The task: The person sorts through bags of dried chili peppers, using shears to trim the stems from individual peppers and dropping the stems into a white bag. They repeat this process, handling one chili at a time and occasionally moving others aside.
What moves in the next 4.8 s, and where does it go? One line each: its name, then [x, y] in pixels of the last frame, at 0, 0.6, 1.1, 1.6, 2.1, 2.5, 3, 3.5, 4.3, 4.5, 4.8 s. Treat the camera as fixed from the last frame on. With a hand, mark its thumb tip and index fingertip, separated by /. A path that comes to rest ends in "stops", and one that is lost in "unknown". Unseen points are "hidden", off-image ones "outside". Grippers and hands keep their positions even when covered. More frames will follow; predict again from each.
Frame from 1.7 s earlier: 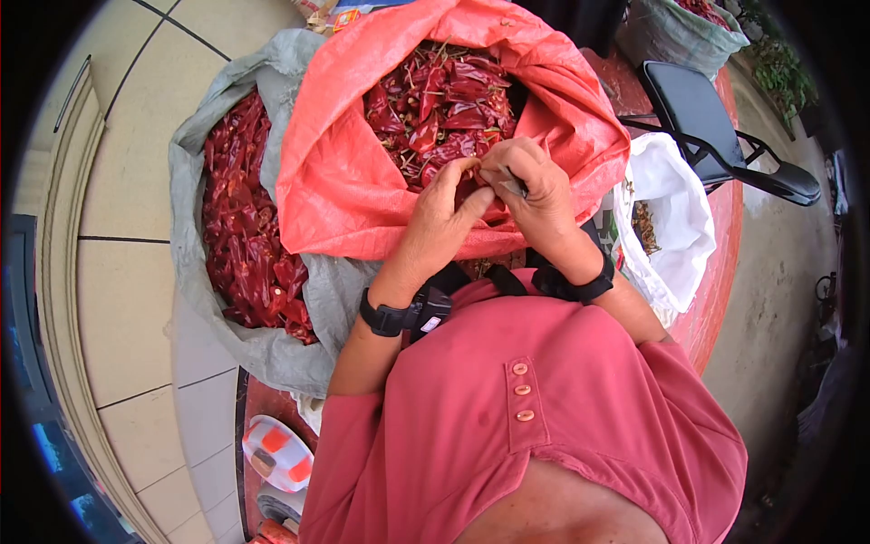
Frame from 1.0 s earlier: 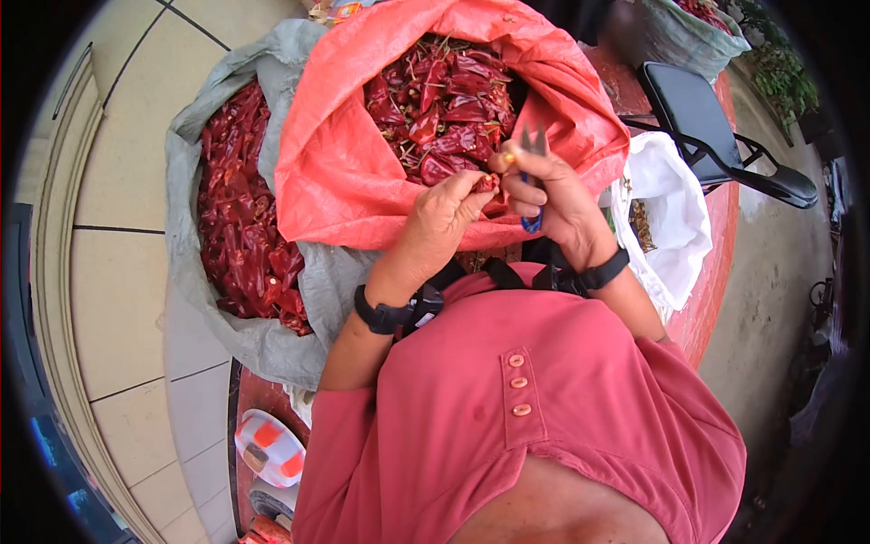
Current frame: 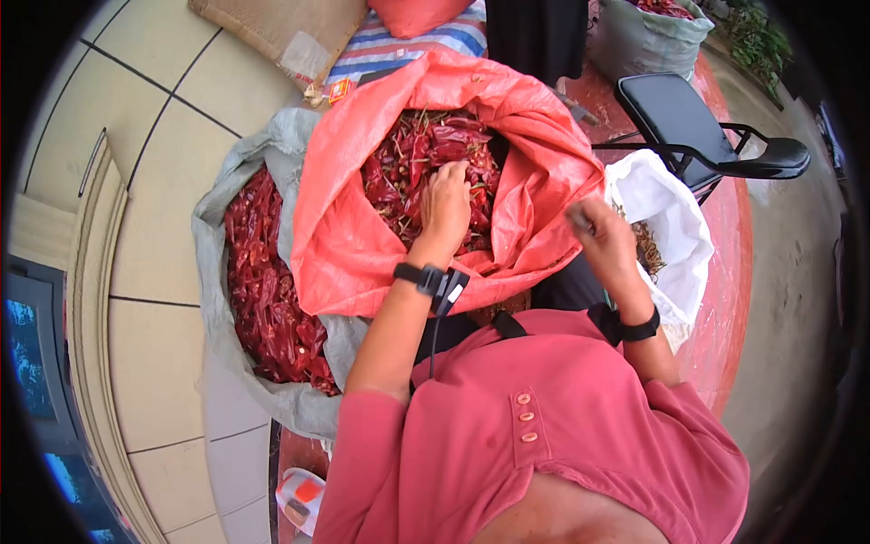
small blue-handled shears: [582, 222] [536, 208] [547, 196] [523, 227] [512, 203] [517, 212] [521, 209] [519, 221] [505, 247] [542, 223] [668, 188]
dried red chili pepper: hidden [456, 203] [217, 257] hidden hidden hidden hidden hidden hidden hidden hidden
long dried red chili pepper: hidden hidden hidden hidden [470, 229] [483, 246] [487, 235] [471, 241] [462, 246] [425, 252] [421, 258]
left hand: [468, 185]/[463, 162] [463, 204]/[458, 192] [230, 261]/[207, 245] [467, 240]/[471, 223] [470, 218]/[460, 195] [495, 234]/[480, 216] [502, 236]/[505, 240] [484, 240]/[494, 232] [442, 207]/[451, 221] [411, 225]/[421, 237] [399, 222]/[422, 227]
right hand: [575, 225]/[575, 214] [506, 210]/[509, 199] [520, 201]/[518, 194] [502, 233]/[501, 227] [479, 210]/[480, 194] [485, 215]/[482, 210] [492, 203]/[493, 207] [486, 222]/[478, 214] [481, 228]/[481, 223] [517, 205]/[519, 201] [650, 179]/[654, 169]

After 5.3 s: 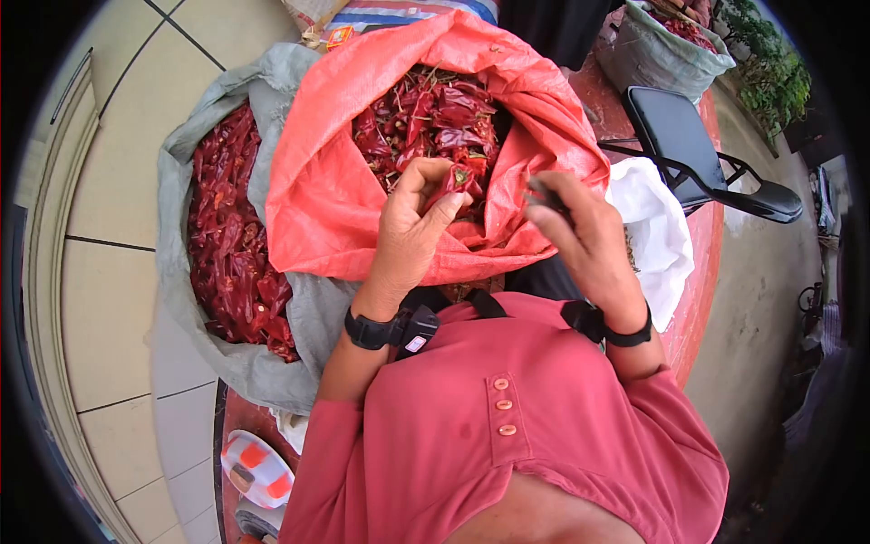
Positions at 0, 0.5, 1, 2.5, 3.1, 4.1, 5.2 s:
small blue-handled shears: [546, 199] [489, 186] [485, 200] [488, 214] [488, 216] [483, 222] [480, 199]
long dried red chili pepper: [453, 186] [442, 190] [449, 194] [445, 204] [451, 204] [453, 219] [432, 189]
left hand: [460, 194]/[453, 165] [444, 198]/[441, 179] [456, 209]/[452, 194] [447, 203]/[446, 197] [450, 205]/[442, 198] [455, 220]/[446, 213] [422, 193]/[419, 173]
right hand: [534, 209]/[539, 185] [482, 202]/[494, 179] [479, 213]/[488, 197] [477, 223]/[481, 223] [479, 226]/[482, 228] [470, 233]/[475, 231] [471, 211]/[476, 205]

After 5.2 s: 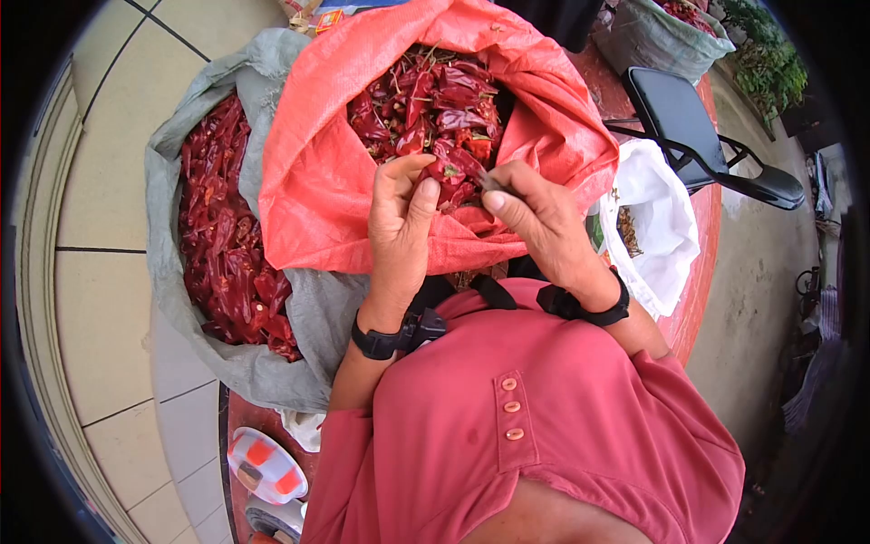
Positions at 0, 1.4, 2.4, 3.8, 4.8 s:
small blue-handled shears: [495, 185] [470, 201] [471, 207] [479, 215] [522, 202]
long dried red chili pepper: [442, 174] [444, 200] [450, 207] [453, 241] [442, 236]
left hand: [431, 179]/[428, 157] [431, 206]/[432, 202] [439, 206]/[453, 183] [452, 214]/[457, 211] [431, 205]/[446, 195]
right hand: [487, 198]/[489, 191] [459, 212]/[475, 204] [463, 218]/[464, 223] [464, 229]/[478, 212] [500, 172]/[488, 188]

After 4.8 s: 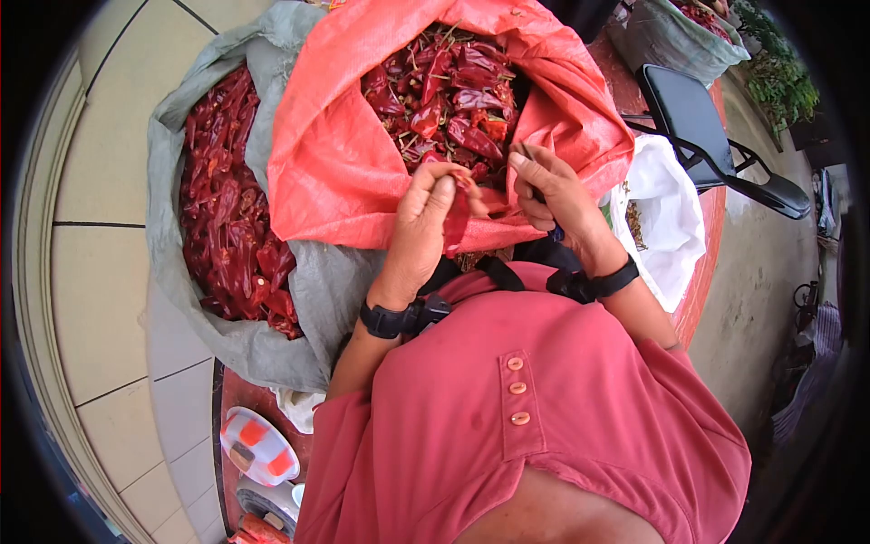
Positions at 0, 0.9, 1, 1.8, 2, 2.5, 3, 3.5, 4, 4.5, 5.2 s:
small blue-handled shears: [540, 184] [548, 182] [555, 178] [525, 149] [523, 155] [529, 178] [578, 142] [546, 168] [538, 199] [528, 198] [689, 186]
plump dried red chili pepper: [474, 140] [480, 133] [488, 137] [482, 162] [481, 168] [488, 191] [482, 196] [483, 193] [479, 191] [464, 210] [445, 177]
dried red chili pepper: hidden hidden hidden hidden hidden hidden [536, 76] [495, 170] [492, 177] [491, 197] hidden
chili stem: hidden hidden hidden [488, 142] [494, 141] [492, 147] [544, 99] hidden hidden hidden hidden
left hand: [449, 180]/[465, 171] [485, 150]/[462, 127] [491, 152]/[465, 127] [505, 168]/[486, 148] [507, 172]/[493, 158] [508, 184]/[500, 171] [505, 199]/[488, 193] [508, 197]/[489, 163] [511, 191]/[489, 166] [504, 206]/[494, 188] [467, 179]/[448, 165]
right hand: [520, 152]/[506, 167] [534, 180]/[530, 187] [535, 171]/[530, 176] [496, 145]/[501, 144] [499, 144]/[508, 144] [507, 142]/[510, 160] [565, 102]/[558, 120] [517, 161]/[517, 153] [507, 169]/[509, 159] [507, 161]/[499, 167] [677, 173]/[681, 161]

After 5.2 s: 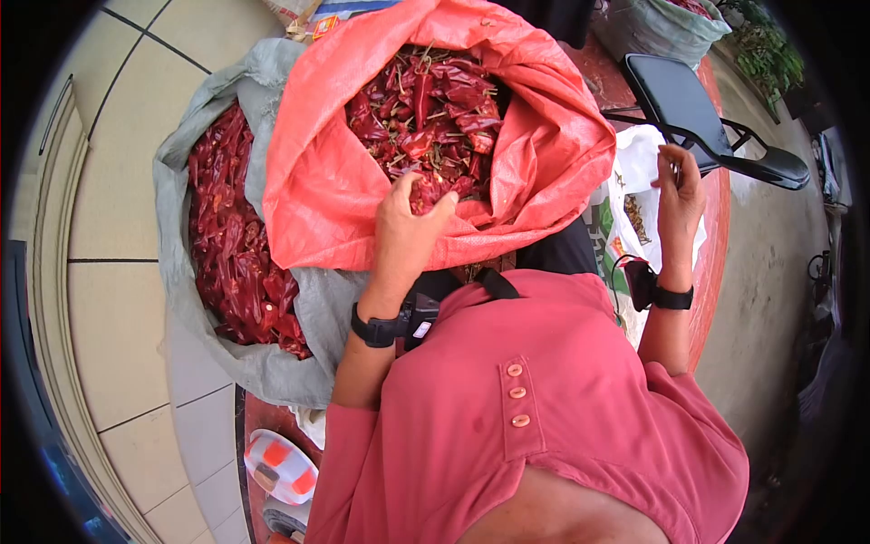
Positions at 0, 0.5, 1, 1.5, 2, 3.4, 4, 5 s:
small blue-handled shears: [674, 173] [618, 180] [540, 163] [511, 154] [511, 179] hidden hidden [491, 165]
plump dried red chili pepper: [424, 197] [410, 170] [394, 139] [420, 164] [441, 181] [354, 252] hidden hidden
dried red chili pepper: hidden hidden [411, 192] [436, 208] [462, 214] [390, 218] hidden hidden
left hand: [447, 195]/[429, 184] [434, 171]/[418, 149] [427, 136]/[430, 116] [454, 163]/[451, 143] [484, 193]/[477, 172] [407, 236]/[381, 204] [280, 193]/[248, 163] [446, 176]/[440, 147]
right hand: [660, 162]/[663, 148] [605, 170]/[604, 156] [508, 164]/[506, 144] [472, 146]/[470, 134] [474, 176]/[470, 157] [685, 171]/[684, 151] [548, 148]/[546, 137] [455, 176]/[449, 161]

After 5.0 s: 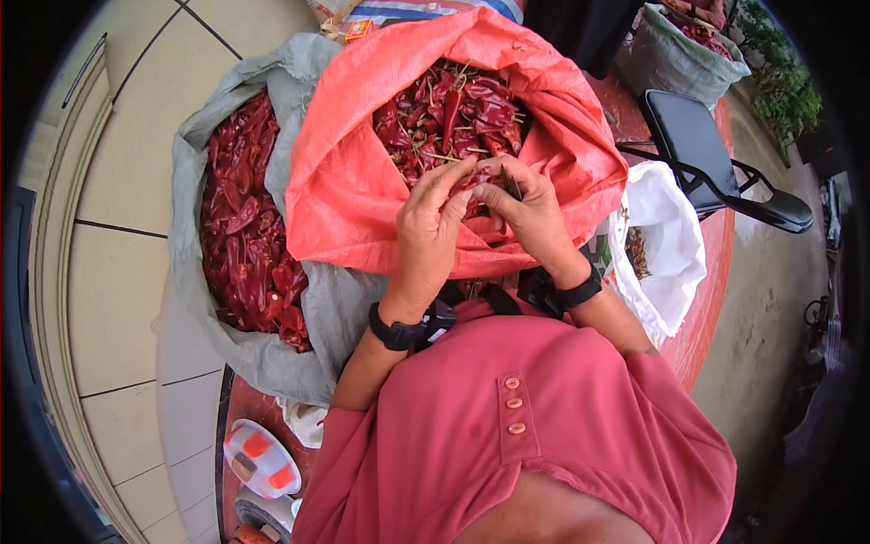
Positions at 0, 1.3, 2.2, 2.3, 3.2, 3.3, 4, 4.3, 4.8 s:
small blue-handled shears: [511, 185] [487, 151] [490, 221] [494, 208] [585, 193] hidden hidden hidden [533, 180]
dried red chili pepper: hidden [464, 147] [488, 234] [487, 235] [475, 240] [436, 236] hidden hidden hidden
dried red chili pepper: hidden hidden hidden hidden hidden hidden hidden [516, 132] [479, 207]
left hand: [469, 191]/[466, 162] [432, 206]/[421, 174] [484, 215]/[487, 209] [484, 222]/[485, 221] [477, 248]/[488, 219] [437, 251]/[445, 208] [323, 228]/[316, 204] [430, 223]/[433, 202] [484, 197]/[486, 172]
right hand: [477, 191]/[473, 176] [479, 146]/[465, 133] [476, 198]/[475, 194] [469, 198]/[471, 196] [568, 157]/[559, 153] [637, 165]/[632, 152] [524, 130]/[531, 129] [524, 133]/[529, 130] [497, 180]/[488, 175]

